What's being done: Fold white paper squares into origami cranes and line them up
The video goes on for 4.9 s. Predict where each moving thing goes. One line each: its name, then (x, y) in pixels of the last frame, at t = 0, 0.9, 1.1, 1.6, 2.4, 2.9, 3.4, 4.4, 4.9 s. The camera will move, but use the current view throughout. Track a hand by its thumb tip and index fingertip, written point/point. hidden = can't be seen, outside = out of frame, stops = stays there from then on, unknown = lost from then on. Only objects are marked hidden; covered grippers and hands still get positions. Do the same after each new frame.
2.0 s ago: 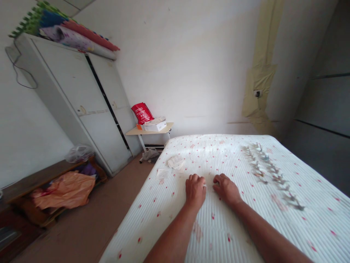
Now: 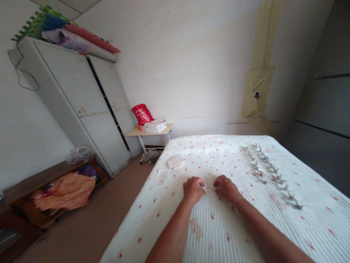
small white origami paper: (209, 186) (209, 187) (209, 187) (208, 187) (209, 188) (208, 187) (208, 188) (205, 183) (202, 184)
left hand: (202, 191)/(203, 187) (202, 191)/(203, 187) (201, 191)/(203, 187) (203, 190)/(203, 187) (199, 191)/(203, 187) (201, 192)/(203, 184) (201, 192)/(203, 183) (198, 189)/(203, 188) (194, 184)/(197, 181)
right hand: (220, 189)/(216, 187) (216, 185)/(216, 185) (221, 183)/(218, 184) (214, 190)/(214, 189) (223, 189)/(216, 185) (217, 191)/(212, 184) (218, 191)/(213, 186) (212, 190)/(212, 191) (213, 195)/(206, 190)

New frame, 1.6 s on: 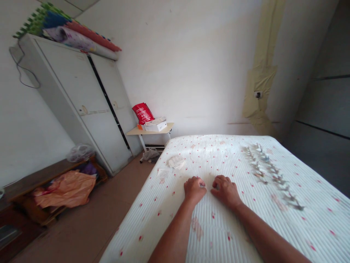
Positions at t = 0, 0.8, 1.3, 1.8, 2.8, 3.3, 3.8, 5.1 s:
small white origami paper: (209, 186) (210, 187) (208, 187) (208, 187) (206, 183) (202, 183) (201, 187) (203, 184)
left hand: (204, 190)/(203, 186) (200, 191)/(203, 186) (202, 192)/(204, 183) (201, 191)/(204, 183) (199, 188)/(204, 187) (194, 183)/(198, 181) (195, 179)/(196, 175) (200, 184)/(195, 171)
right hand: (215, 190)/(215, 188) (223, 189)/(216, 185) (218, 191)/(213, 184) (219, 191)/(213, 186) (213, 190)/(213, 191) (214, 194)/(207, 190) (211, 192)/(208, 193) (213, 185)/(213, 185)

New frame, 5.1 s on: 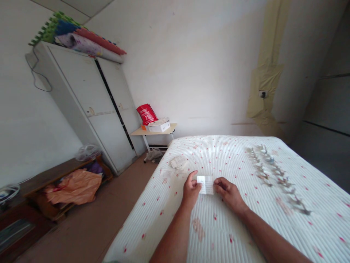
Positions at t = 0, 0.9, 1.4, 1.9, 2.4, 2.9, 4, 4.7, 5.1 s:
left hand: (202, 184)/(198, 172) (202, 184)/(197, 172) (202, 182)/(202, 176) (206, 186)/(207, 183) (203, 183)/(204, 181) (208, 188)/(206, 178) (204, 188)/(205, 187) (203, 192)/(209, 191) (206, 192)/(209, 191)
right hand: (216, 186)/(215, 186) (217, 187)/(216, 182) (217, 187)/(216, 181) (217, 186)/(216, 181) (217, 188)/(213, 177) (215, 187)/(215, 187) (217, 185)/(217, 184) (215, 191)/(213, 191) (215, 192)/(215, 192)

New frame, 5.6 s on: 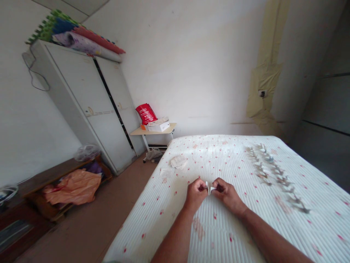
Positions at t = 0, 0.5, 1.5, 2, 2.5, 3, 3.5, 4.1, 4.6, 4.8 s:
left hand: (206, 191)/(206, 190) (207, 190)/(208, 186) (208, 190)/(207, 195) (208, 192)/(209, 195) (210, 194)/(211, 193) (206, 192)/(207, 193) (206, 190)/(208, 183) (208, 191)/(208, 179) (209, 193)/(210, 188) (210, 193)/(210, 191)

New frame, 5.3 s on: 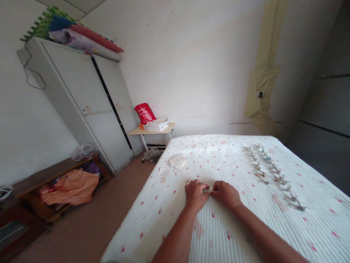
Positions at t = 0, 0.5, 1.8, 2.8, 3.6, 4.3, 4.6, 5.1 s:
right hand: (215, 192)/(215, 193) (220, 188)/(216, 189) (217, 186)/(214, 185) (214, 192)/(213, 192) (218, 185)/(215, 185) (220, 193)/(209, 187) (218, 192)/(210, 189) (217, 192)/(210, 190)

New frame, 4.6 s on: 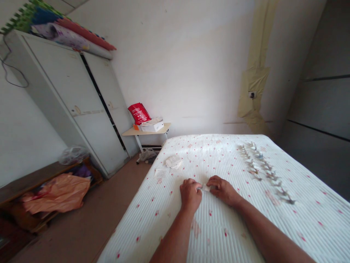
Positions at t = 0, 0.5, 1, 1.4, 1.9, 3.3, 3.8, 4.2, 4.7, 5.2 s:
left hand: (198, 191)/(202, 187) (201, 191)/(203, 188) (202, 190)/(204, 190) (202, 191)/(204, 190) (201, 193)/(206, 191) (201, 197)/(208, 194) (201, 197)/(207, 194) (201, 197)/(208, 194) (201, 197)/(207, 194) (203, 195)/(206, 194)
right hand: (214, 191)/(206, 188) (214, 191)/(207, 189) (210, 190)/(207, 191) (210, 189)/(208, 193) (210, 189)/(208, 193) (209, 188)/(208, 189) (214, 183)/(211, 184) (210, 188)/(209, 186) stops

